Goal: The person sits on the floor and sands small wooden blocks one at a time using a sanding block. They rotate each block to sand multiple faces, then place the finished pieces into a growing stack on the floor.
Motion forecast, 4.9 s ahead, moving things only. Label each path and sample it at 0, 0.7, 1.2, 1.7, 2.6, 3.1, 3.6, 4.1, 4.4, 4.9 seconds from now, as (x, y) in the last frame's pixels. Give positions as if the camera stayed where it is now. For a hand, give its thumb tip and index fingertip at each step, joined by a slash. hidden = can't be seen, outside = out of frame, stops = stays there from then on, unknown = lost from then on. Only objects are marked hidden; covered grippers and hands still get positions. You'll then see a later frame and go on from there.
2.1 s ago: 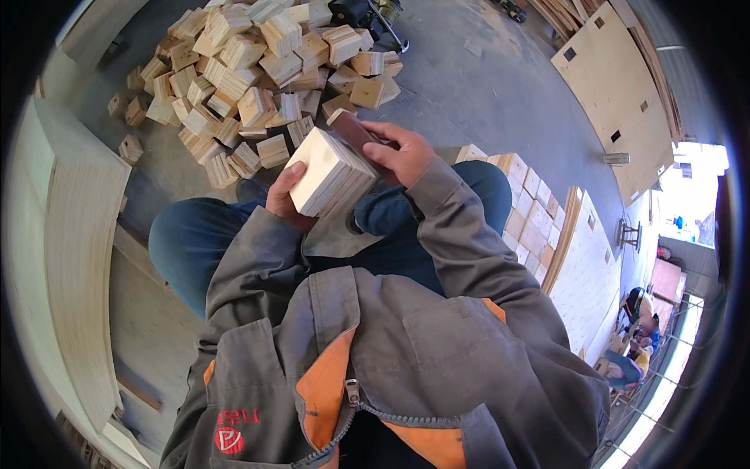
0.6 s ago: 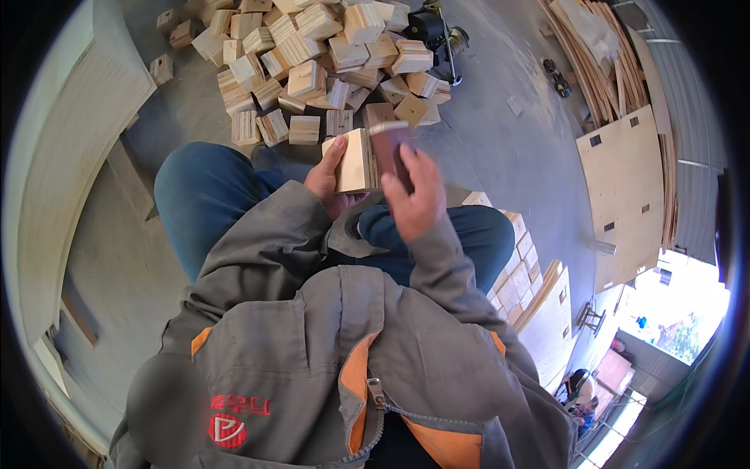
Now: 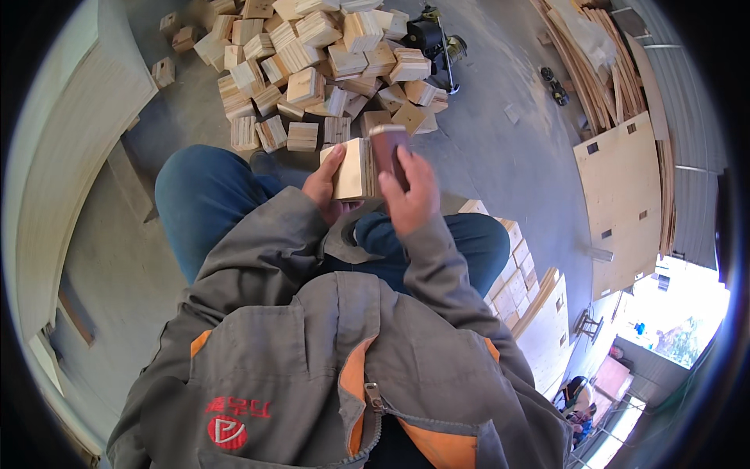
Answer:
layered plywood block: (350, 170) (343, 166) (344, 176) (342, 176) (341, 167) (343, 175) (337, 169) (326, 168) (342, 172) (343, 173)
reddish-brown sanding block: (389, 158) (375, 175) (376, 136) (375, 139) (371, 195) (371, 143) (362, 126) (360, 169) (383, 144) (373, 138)
left hand: (335, 146)/(357, 155) (325, 143)/(348, 148) (322, 151)/(348, 158) (321, 156)/(340, 163) (326, 147)/(347, 154) (327, 154)/(345, 161) (313, 150)/(337, 157) (310, 149)/(335, 152) (313, 152)/(339, 155) (323, 152)/(343, 159)
right hand: (384, 180)/(403, 151) (372, 202)/(389, 170) (373, 158)/(389, 131) (371, 160)/(386, 134) (371, 218)/(384, 184) (367, 160)/(381, 130) (359, 144)/(374, 117) (360, 193)/(373, 160) (373, 162)/(390, 138) (368, 155)/(383, 131)

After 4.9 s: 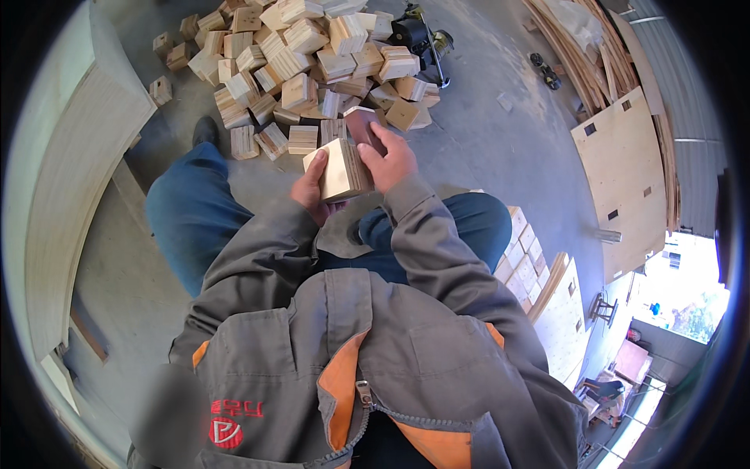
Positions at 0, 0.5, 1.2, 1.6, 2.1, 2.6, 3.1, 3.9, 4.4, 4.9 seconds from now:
layered plywood block: (340, 170) (335, 171) (342, 172) (332, 171) (344, 181) (347, 185) (353, 182) (352, 179) (353, 183) (348, 185)
reddish-brown sanding block: (366, 134) (362, 160) (364, 132) (370, 186) (391, 150) (383, 147) (410, 166) (402, 174) (399, 175) (417, 165)
left hand: (319, 151)/(340, 158) (320, 151)/(341, 158) (323, 150)/(346, 157) (322, 152)/(340, 155) (334, 161)/(342, 161) (345, 168)/(345, 157) (359, 189)/(339, 146) (360, 201)/(343, 150) (356, 204)/(344, 154) (353, 207)/(341, 161)
right hand: (363, 150)/(375, 127) (360, 181)/(373, 149) (361, 151)/(376, 121) (366, 207)/(381, 174) (386, 173)/(403, 146) (381, 170)/(398, 139) (437, 166)/(407, 157) (423, 170)/(395, 165) (416, 172)/(395, 165) (426, 164)/(416, 153)

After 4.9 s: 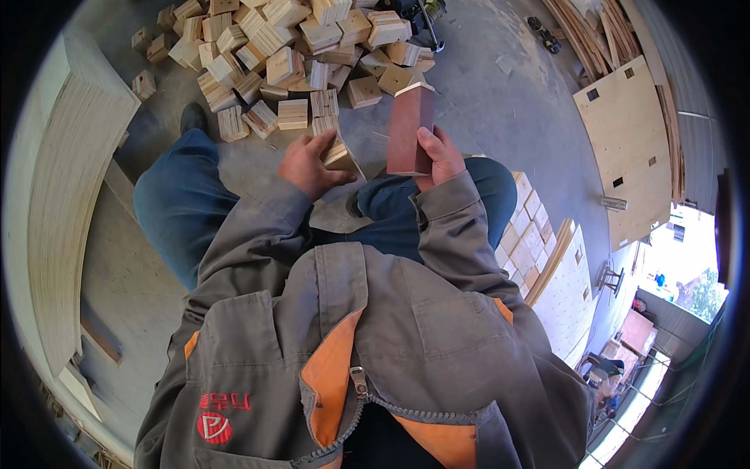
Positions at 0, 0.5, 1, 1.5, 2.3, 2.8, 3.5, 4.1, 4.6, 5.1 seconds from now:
layered plywood block: (340, 156) (338, 153) (341, 151) (340, 144) (328, 143) (313, 123) (298, 115) (296, 117) (323, 128) (326, 141)
reddish-brown sanding block: (411, 130) (367, 144) (378, 143) (394, 143) (382, 137) (374, 137) (358, 144) (357, 139) (377, 104) (358, 85)
left hand: (347, 179)/(331, 132) (347, 176)/(328, 129) (351, 168)/(322, 120) (348, 162)/(321, 113) (314, 130)/(322, 123) (288, 123)/(307, 104) (264, 110)/(308, 101) (264, 111)/(297, 104) (297, 118)/(324, 115) (304, 128)/(334, 129)
right hand: (421, 129)/(410, 118) (367, 155)/(374, 125) (378, 157)/(384, 126) (395, 164)/(396, 128) (391, 139)/(387, 120) (383, 141)/(379, 118) (358, 160)/(361, 122) (354, 162)/(370, 124) (370, 113)/(388, 87) (355, 106)/(370, 87)

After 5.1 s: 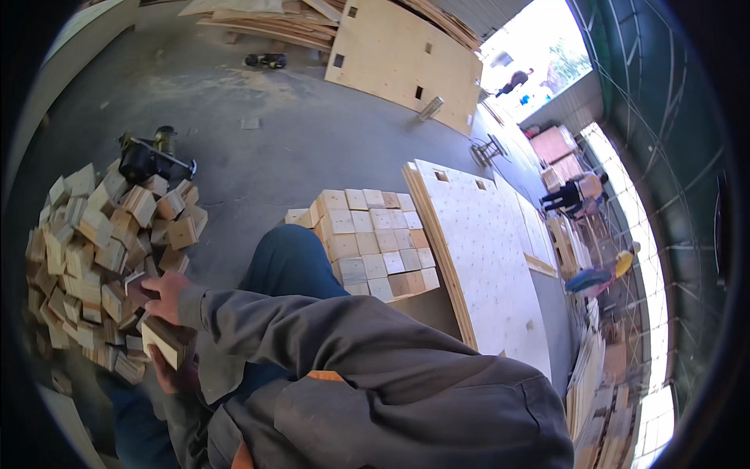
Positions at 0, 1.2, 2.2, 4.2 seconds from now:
reddish-brown sanding block: (141, 291) (145, 291) (193, 332) (183, 317)
left hand: (148, 348)/(165, 326) (149, 341)/(162, 322) (145, 344)/(159, 328) (132, 355)/(143, 346)
right hand: (152, 307)/(149, 282) (153, 304)/(148, 276) (204, 348)/(190, 319) (183, 321)/(175, 307)

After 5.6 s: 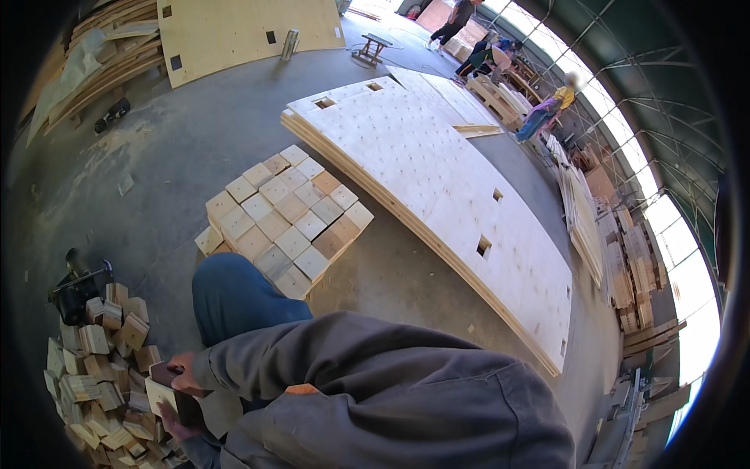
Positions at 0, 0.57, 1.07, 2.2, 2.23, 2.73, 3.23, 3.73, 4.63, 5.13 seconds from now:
layered plywood block: (172, 402) (171, 404) (172, 407) (181, 427) (176, 406) (174, 426) (171, 432) stops
reddish-brown sanding block: (165, 375) (164, 377) (164, 378) (150, 399) (146, 380) (147, 404) (177, 418) (181, 410) (171, 418) (173, 415)
left hand: (158, 413)/(158, 395) (154, 411)/(156, 401) (147, 414)/(158, 405) (168, 418)/(173, 403) (169, 417)/(173, 403) (166, 438)/(167, 419) (164, 445)/(164, 425) (163, 444)/(164, 422) (163, 449)/(164, 429) unknown
right hand: (175, 386)/(170, 366) (176, 388)/(169, 367) (176, 391)/(169, 368) (162, 411)/(152, 390) (161, 409)/(150, 388) (158, 413)/(146, 391) (185, 425)/(163, 404) (186, 417)/(166, 395) (178, 423)/(160, 404) (174, 420)/(162, 404)

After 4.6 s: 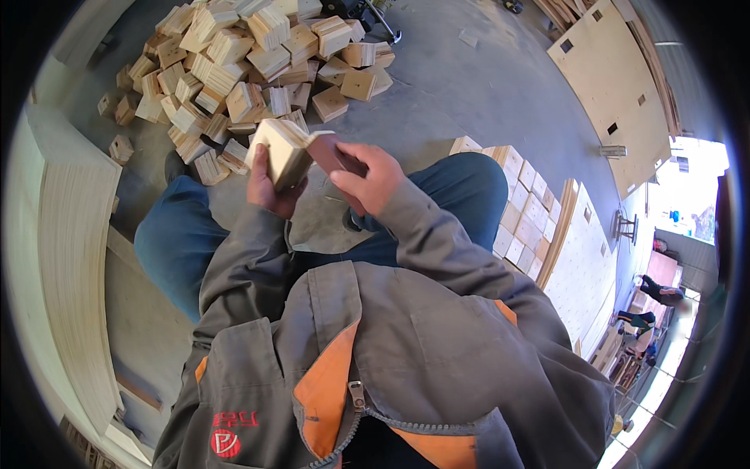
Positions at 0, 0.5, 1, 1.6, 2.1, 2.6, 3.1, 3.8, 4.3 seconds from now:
layered plywood block: (280, 152) (289, 155) (298, 158) (304, 162) (297, 163) (299, 166) (318, 171) (304, 165) (325, 177)
reddish-brown sanding block: (335, 165) (343, 169) (349, 163) (353, 158) (349, 182) (343, 175) (361, 130) (338, 164) (362, 111)
right hand: (337, 179)/(344, 147) (345, 175)/(346, 150) (348, 166)/(355, 142) (353, 152)/(354, 133) (346, 184)/(354, 156) (341, 179)/(353, 152) (359, 134)/(367, 113) (341, 170)/(347, 140) (359, 109)/(366, 97)

